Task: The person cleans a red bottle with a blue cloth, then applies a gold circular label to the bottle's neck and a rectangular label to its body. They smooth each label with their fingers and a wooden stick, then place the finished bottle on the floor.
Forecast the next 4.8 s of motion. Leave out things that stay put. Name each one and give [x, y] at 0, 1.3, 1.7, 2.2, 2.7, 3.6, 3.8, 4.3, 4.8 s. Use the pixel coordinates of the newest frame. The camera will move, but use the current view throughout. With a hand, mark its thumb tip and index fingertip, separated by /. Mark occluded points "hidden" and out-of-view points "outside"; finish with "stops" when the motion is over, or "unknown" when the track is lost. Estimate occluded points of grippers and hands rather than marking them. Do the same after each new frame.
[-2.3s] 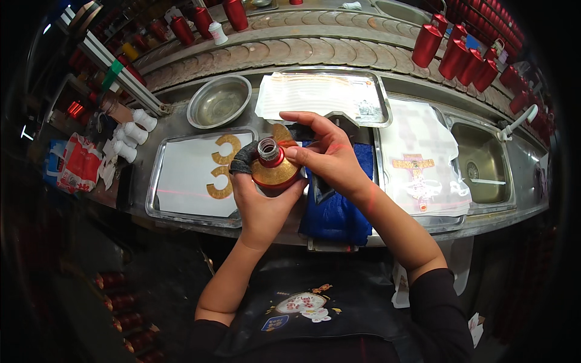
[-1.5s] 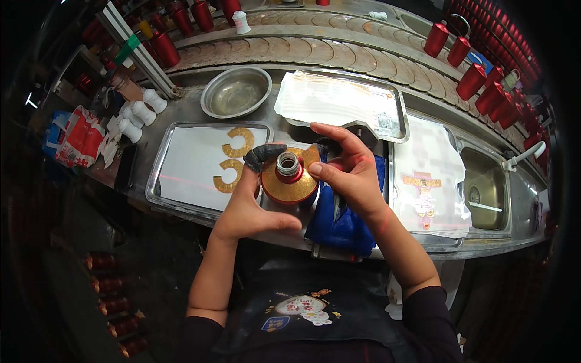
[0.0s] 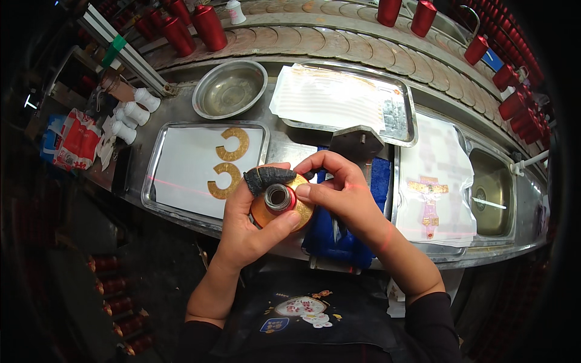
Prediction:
red metallic bottle: [281, 207] [284, 207] [286, 206] [286, 209] [297, 203] [295, 207] [293, 205] [292, 203] [288, 201]
gold C-shaped label: [285, 214] [288, 218] [290, 214] [289, 216] [304, 210] [296, 213] [293, 212] [294, 211] [284, 210]
dark flat scraper: [338, 222] [333, 172] [333, 167] [309, 226] [297, 240] [300, 224] [297, 224] [297, 222] [297, 218]
left hand: [295, 216]/[287, 172] [286, 225]/[285, 169] [299, 213]/[287, 174] [301, 237]/[285, 175] [320, 220]/[282, 182] [315, 233]/[288, 182] [315, 226]/[280, 177] [317, 227]/[279, 175] [313, 226]/[274, 174]
right hand: [300, 188]/[298, 175] [322, 181]/[327, 159] [324, 172]/[330, 151] [320, 252]/[312, 249] [315, 252]/[298, 249] [311, 235]/[301, 235] [309, 236]/[300, 233] stops

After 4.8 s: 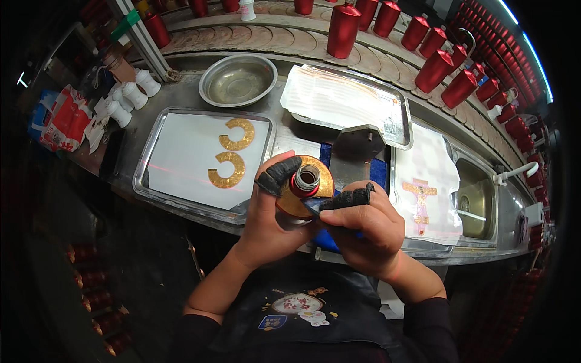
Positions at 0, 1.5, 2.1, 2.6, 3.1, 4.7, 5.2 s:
red metallic bottle: [302, 192] [286, 193] [295, 188] [298, 192] [301, 187] [308, 201] [309, 200]
gold C-shaped label: [298, 201] [283, 208] [292, 206] [297, 211] [301, 207] [316, 207] [317, 209]
dark flat scraper: [320, 204] [347, 199] [348, 142] [312, 135] [313, 115] [307, 232] [312, 230]
left hand: [323, 218]/[292, 165] [307, 233]/[275, 160] [301, 232]/[290, 138] [301, 227]/[299, 153] [304, 226]/[298, 151] [315, 226]/[280, 182] [327, 228]/[284, 191]
right hand: [328, 223]/[325, 214] [331, 191]/[339, 174] [331, 145]/[336, 132] [303, 140]/[302, 126] [300, 130]/[299, 117] [307, 246]/[289, 240] [317, 247]/[308, 239]

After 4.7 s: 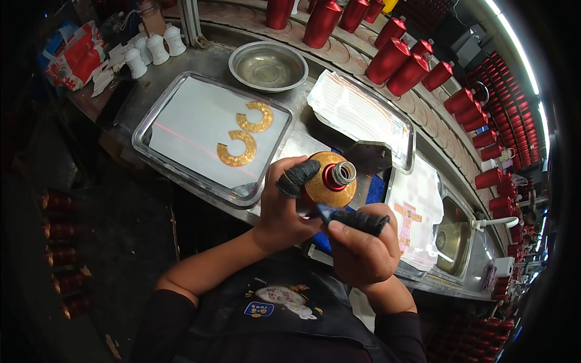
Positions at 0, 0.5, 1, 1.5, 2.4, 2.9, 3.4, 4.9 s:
red metallic bottle: [325, 186] [327, 186] [328, 184] [370, 218] [368, 203] [366, 200] [373, 200] [373, 200]
gold C-shaped label: [329, 193] [331, 197] [332, 191] [392, 182] [388, 167] [383, 167] [395, 163] [395, 163]
dark flat scraper: [334, 216] [337, 214] [378, 192] [376, 244] [375, 238] [372, 239] [384, 235] [447, 219]
left hand: [328, 212]/[310, 162] [336, 215]/[308, 171] [325, 218]/[315, 157] [380, 211]/[350, 180] [367, 222]/[341, 181] [362, 219]/[337, 177] [324, 66]/[309, 56] [460, 164]/[476, 146]
right hand: [327, 229]/[319, 220] [334, 232]/[334, 222] [377, 184]/[382, 176] [342, 275]/[380, 226] [339, 256]/[374, 219] [335, 256]/[366, 222] [363, 250]/[387, 222] [443, 181]/[442, 168]

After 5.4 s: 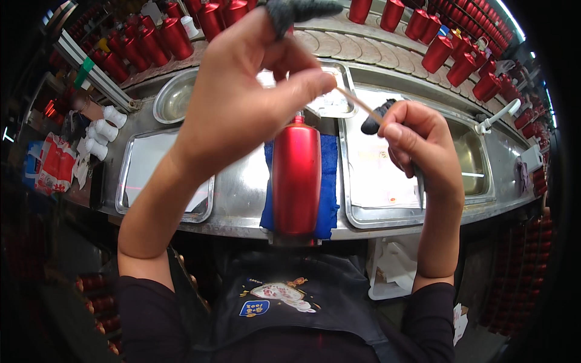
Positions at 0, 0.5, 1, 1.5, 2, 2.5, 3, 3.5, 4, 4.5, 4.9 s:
red metallic bottle: [297, 178] [297, 178] [297, 178] [306, 172] [311, 172] [310, 173] [308, 173] stops
dark flat scraper: [419, 184] hidden hidden hidden [364, 253] [361, 259] [359, 261] [357, 259] [352, 257] [349, 256] [351, 261]
thin gold strip label: [360, 103] [310, 232] [310, 225] [324, 224] [323, 225] [326, 227] [322, 228] [319, 227] [317, 226] [327, 224] [313, 228]
left hand: [327, 91]/[326, 35] [289, 234]/[280, 209] [283, 222]/[270, 184] [299, 222]/[283, 175] [302, 223]/[286, 178] [303, 225]/[287, 180] [301, 227]/[285, 181] [296, 240]/[290, 208] [285, 243]/[287, 232] [302, 237]/[310, 228] [297, 237]/[300, 209]
right hand: [381, 130]/[381, 137] [330, 237]/[338, 237] [335, 229]/[341, 231] [348, 225]/[352, 227] [351, 224]/[353, 228] [350, 227]/[353, 231] [346, 228]/[350, 232] [343, 229]/[347, 232] [339, 226]/[344, 228] [335, 225]/[339, 226] [333, 231]/[338, 231]

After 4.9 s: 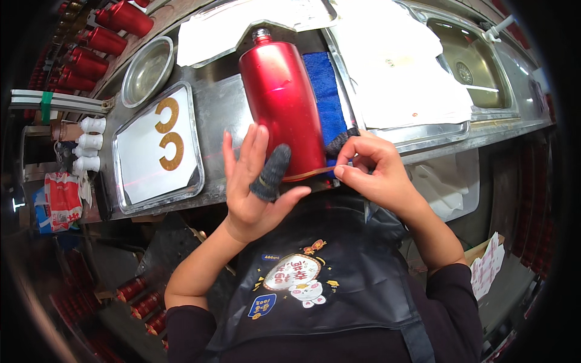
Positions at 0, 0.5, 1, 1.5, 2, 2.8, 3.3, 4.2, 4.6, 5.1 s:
dark flat scraper: [369, 209] [374, 207] [363, 203] [376, 219] [370, 205] [375, 218] [368, 206] [370, 207] [360, 205] [372, 220]
left hand: [297, 188]/[288, 153] [284, 196]/[286, 179] [306, 175]/[315, 154] [281, 196]/[276, 177] [281, 188]/[292, 175] [282, 200]/[274, 176] [289, 186]/[299, 174] [282, 193]/[287, 178] [302, 177]/[303, 155] [278, 202]/[268, 180]

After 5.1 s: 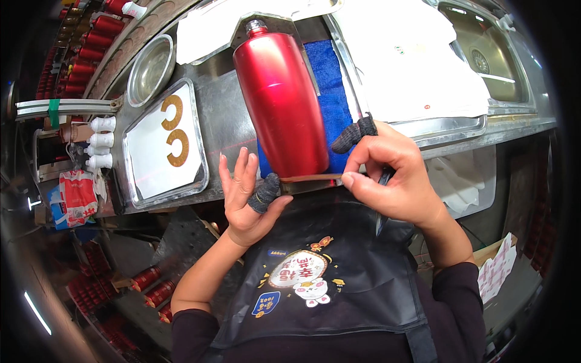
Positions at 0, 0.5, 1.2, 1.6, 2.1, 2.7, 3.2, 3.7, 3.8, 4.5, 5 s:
dark flat scraper: [381, 221] [377, 206] [378, 217] [373, 208] [370, 214] [371, 207] [362, 213] [337, 215] [341, 216] [338, 218] [336, 219]
thin gold strip label: [311, 178] [327, 167] [314, 175] [327, 168] [306, 176] [320, 171] [303, 176] [314, 172] [303, 177] stops
left hand: [286, 198]/[275, 176] [295, 183]/[307, 171] [287, 193]/[283, 177] [293, 184]/[305, 171] [294, 192]/[271, 158] [294, 187]/[300, 173] [297, 182]/[272, 145] [288, 191]/[285, 176] [291, 188]/[293, 169] [281, 182]/[247, 131] [289, 176]/[256, 131]
right hand: [349, 179]/[356, 176] [348, 165]/[354, 163] [346, 176]/[353, 172] [344, 166]/[351, 163] [339, 178]/[346, 173] [342, 166]/[350, 164] [333, 173]/[338, 169] [306, 175]/[332, 148] [311, 173]/[332, 148] [305, 183]/[323, 143] [320, 170]/[321, 141]

